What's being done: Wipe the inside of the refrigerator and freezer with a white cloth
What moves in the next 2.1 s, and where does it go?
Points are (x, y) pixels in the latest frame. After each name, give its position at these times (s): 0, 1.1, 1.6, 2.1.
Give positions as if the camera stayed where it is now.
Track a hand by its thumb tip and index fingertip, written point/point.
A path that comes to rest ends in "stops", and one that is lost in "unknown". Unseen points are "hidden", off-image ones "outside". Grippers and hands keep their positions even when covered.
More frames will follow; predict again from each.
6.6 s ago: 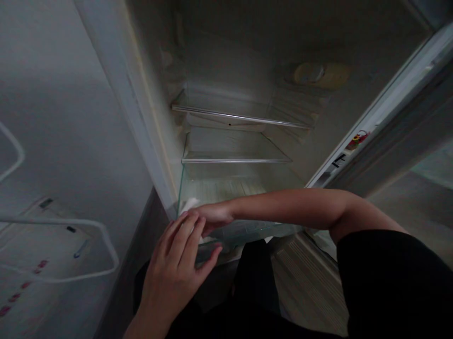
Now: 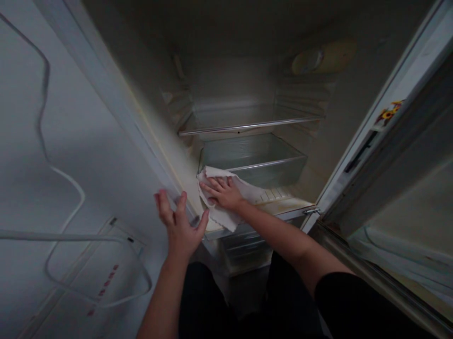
white cloth: (225, 196) (276, 187) (222, 214) hidden
left hand: (207, 215)/(184, 196) (204, 215)/(171, 203) stops
right hand: (210, 199)/(201, 185) (263, 195)/(262, 191) (210, 230)/(208, 215) unknown

